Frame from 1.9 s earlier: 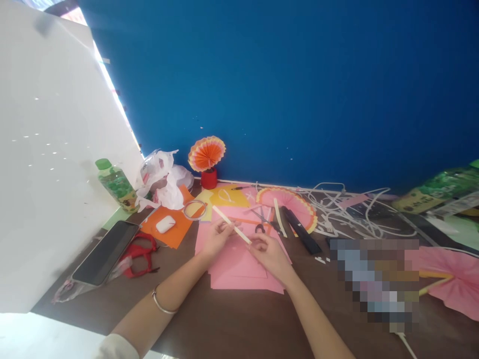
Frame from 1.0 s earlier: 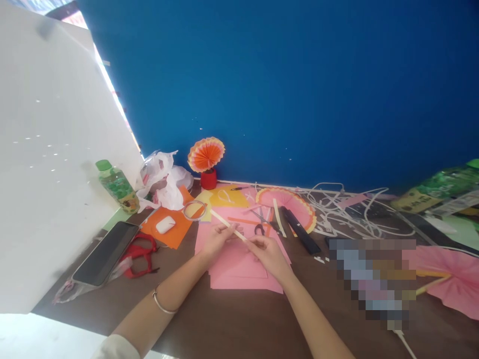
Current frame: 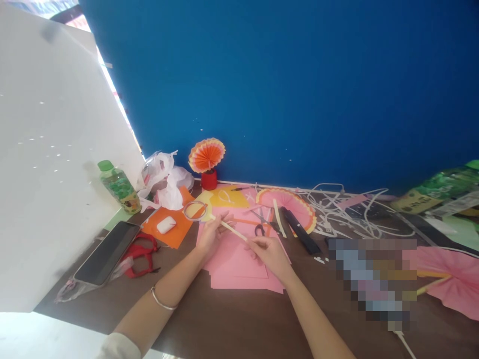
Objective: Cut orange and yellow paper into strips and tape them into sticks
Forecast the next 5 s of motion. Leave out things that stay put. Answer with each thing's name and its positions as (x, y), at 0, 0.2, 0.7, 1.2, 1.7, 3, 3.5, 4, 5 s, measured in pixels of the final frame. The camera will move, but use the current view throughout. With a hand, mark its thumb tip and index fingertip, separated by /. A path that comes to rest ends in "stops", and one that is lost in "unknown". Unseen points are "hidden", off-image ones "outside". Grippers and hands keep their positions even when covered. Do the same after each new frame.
pale yellow paper strip: (231, 229) (237, 229) (235, 228) (290, 218) (279, 219) stops
roll of white tape: (195, 210) (195, 210) (195, 210) (195, 210) (195, 210) (195, 210) (198, 208) (218, 214) (220, 218)
black utility knife: (302, 231) (302, 231) (302, 231) (302, 231) (302, 231) (302, 231) (302, 231) (293, 224) (304, 220)
left hand: (220, 213)/(228, 212) (221, 214)/(229, 213) (223, 218)/(229, 211) (210, 210)/(219, 207) (219, 225)/(226, 222) (220, 218)/(223, 217) (200, 218)/(206, 217) (221, 227)/(225, 226) (221, 232)/(223, 231)
right hand: (247, 240)/(245, 245) (254, 238)/(247, 235) (251, 234)/(249, 237) (297, 226)/(292, 217) (292, 232)/(283, 224) (301, 229)/(298, 224) (291, 230)/(286, 223) (286, 230)/(282, 226) (303, 225)/(298, 223)

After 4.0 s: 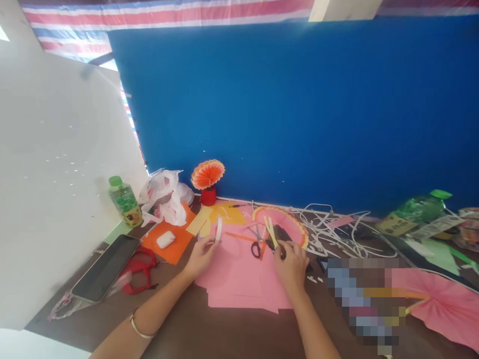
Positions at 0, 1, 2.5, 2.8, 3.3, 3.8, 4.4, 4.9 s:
roll of white tape: (218, 230) (220, 235) (204, 239) stops
black utility knife: (286, 242) (290, 240) (231, 252) (224, 253) (219, 254) stops
left hand: (220, 243)/(223, 242) (219, 248)/(222, 247) (196, 232)/(202, 229) (195, 232)/(200, 229) (197, 232)/(203, 229) (198, 233)/(203, 230) (196, 232)/(201, 228) (193, 233)/(198, 227)
right hand: (280, 248)/(277, 244) (296, 244)/(291, 241) (242, 263)/(240, 253) (239, 265)/(235, 256) (235, 266)/(232, 260) stops

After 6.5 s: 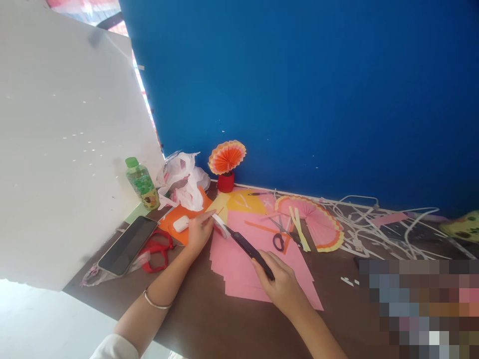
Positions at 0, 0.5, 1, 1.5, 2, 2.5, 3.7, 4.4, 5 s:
black utility knife: (252, 253) (252, 252) (253, 252) (252, 252) (257, 248) (254, 253) (260, 248) (261, 248) (263, 243)
left hand: (211, 219)/(216, 211) (210, 218)/(214, 211) (209, 217)/(212, 216) (207, 214)/(208, 217) (214, 216)/(216, 212) (210, 219)/(214, 215) (212, 218)/(214, 216) (223, 222)/(224, 228) (223, 221)/(222, 229)
right hand: (256, 262)/(253, 255) (257, 261)/(253, 255) (257, 260)/(253, 253) (257, 260)/(254, 254) (261, 258)/(259, 251) (259, 261)/(255, 256) (263, 257)/(261, 251) (265, 254)/(263, 251) (266, 252)/(264, 249)

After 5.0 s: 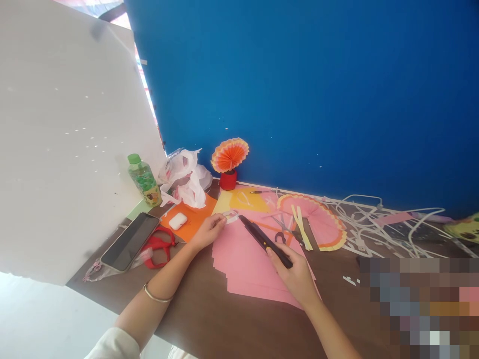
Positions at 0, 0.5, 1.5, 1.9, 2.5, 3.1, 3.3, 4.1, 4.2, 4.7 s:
roll of white tape: (230, 216) (230, 217) (228, 212) (231, 213) (252, 245) (264, 250) (256, 243) (245, 244) (244, 243) (247, 237)
black utility knife: (266, 241) (264, 242) (272, 238) (318, 229) (340, 248) stops
left hand: (225, 219)/(224, 227) (226, 221)/(226, 228) (221, 213)/(224, 221) (223, 214)/(227, 222) (252, 254)/(255, 253) (257, 265)/(260, 262) (254, 257)/(258, 256) (253, 256)/(258, 257) (253, 252)/(257, 256) (247, 256)/(253, 256)
right hand: (269, 250)/(267, 247) (267, 251)/(264, 249) (275, 248)/(273, 239) (311, 245)/(321, 230) (264, 253)/(257, 241) (275, 244)/(272, 236) (270, 250)/(267, 241) (262, 258)/(253, 253) (261, 259)/(253, 253) (272, 254)/(265, 251)

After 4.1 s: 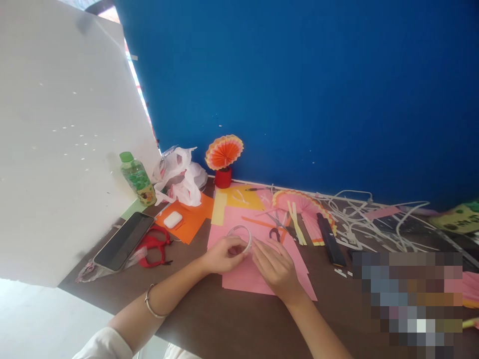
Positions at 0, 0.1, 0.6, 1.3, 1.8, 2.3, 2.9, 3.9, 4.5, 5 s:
roll of white tape: (239, 240) (239, 239) (242, 233) (227, 222) (225, 216) (220, 216) (217, 215) (214, 213) (219, 209) (212, 203)
strip of white tape: hidden hidden hidden (255, 236) (251, 237) (250, 233) (237, 240) (243, 230) (252, 233) (300, 232)
left hand: (248, 251)/(252, 252) (247, 248)/(252, 251) (242, 252)/(248, 252) (222, 233)/(232, 237) (232, 231)/(235, 232) (226, 229)/(229, 234) (216, 210)/(224, 210) (219, 213)/(222, 212) (219, 212)/(223, 212) (211, 208)/(214, 209)
right hand: (256, 253)/(248, 249) (256, 254)/(247, 249) (266, 249)/(258, 246) (277, 247)/(275, 246) (272, 251)/(268, 251) (276, 250)/(273, 250) (259, 262)/(252, 262) (264, 243)/(265, 242) (269, 240)/(268, 244) (305, 234)/(306, 235)

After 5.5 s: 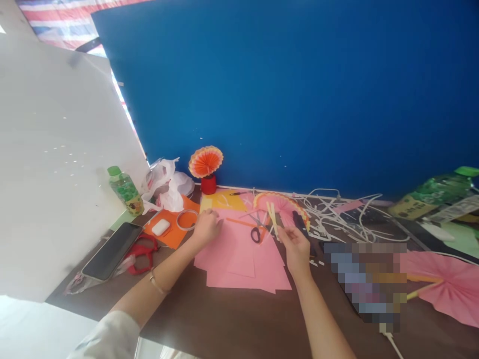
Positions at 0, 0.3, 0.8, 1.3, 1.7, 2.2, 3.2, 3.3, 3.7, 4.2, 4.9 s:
orange paper strip: (241, 222) (241, 222) (241, 222) (241, 222) (243, 223) (245, 223) (245, 220) (244, 222) (242, 222) (241, 227) (246, 239)
strip of white tape: (276, 231) (273, 243) (262, 224) (291, 218) (275, 221) (274, 223) (261, 229) (258, 234) (255, 237) (252, 251) (253, 240)
left hand: (219, 220)/(216, 218) (229, 217)/(226, 221) (228, 218)/(225, 220) (230, 218)/(227, 218) (231, 219)/(229, 220) (240, 224)/(237, 222) (240, 233)/(243, 230) (240, 233)/(245, 229) (240, 234)/(242, 229) (240, 235)/(245, 229) (242, 250)/(251, 247)
right hand: (277, 228)/(281, 234) (275, 229)/(282, 240) (271, 230)/(280, 239) (284, 232)/(285, 236) (281, 228)/(280, 231) (276, 230)/(278, 232) (267, 234)/(271, 240) (265, 238)/(271, 244) (261, 238)/(270, 244) (263, 248)/(274, 250) (256, 239)/(271, 241)

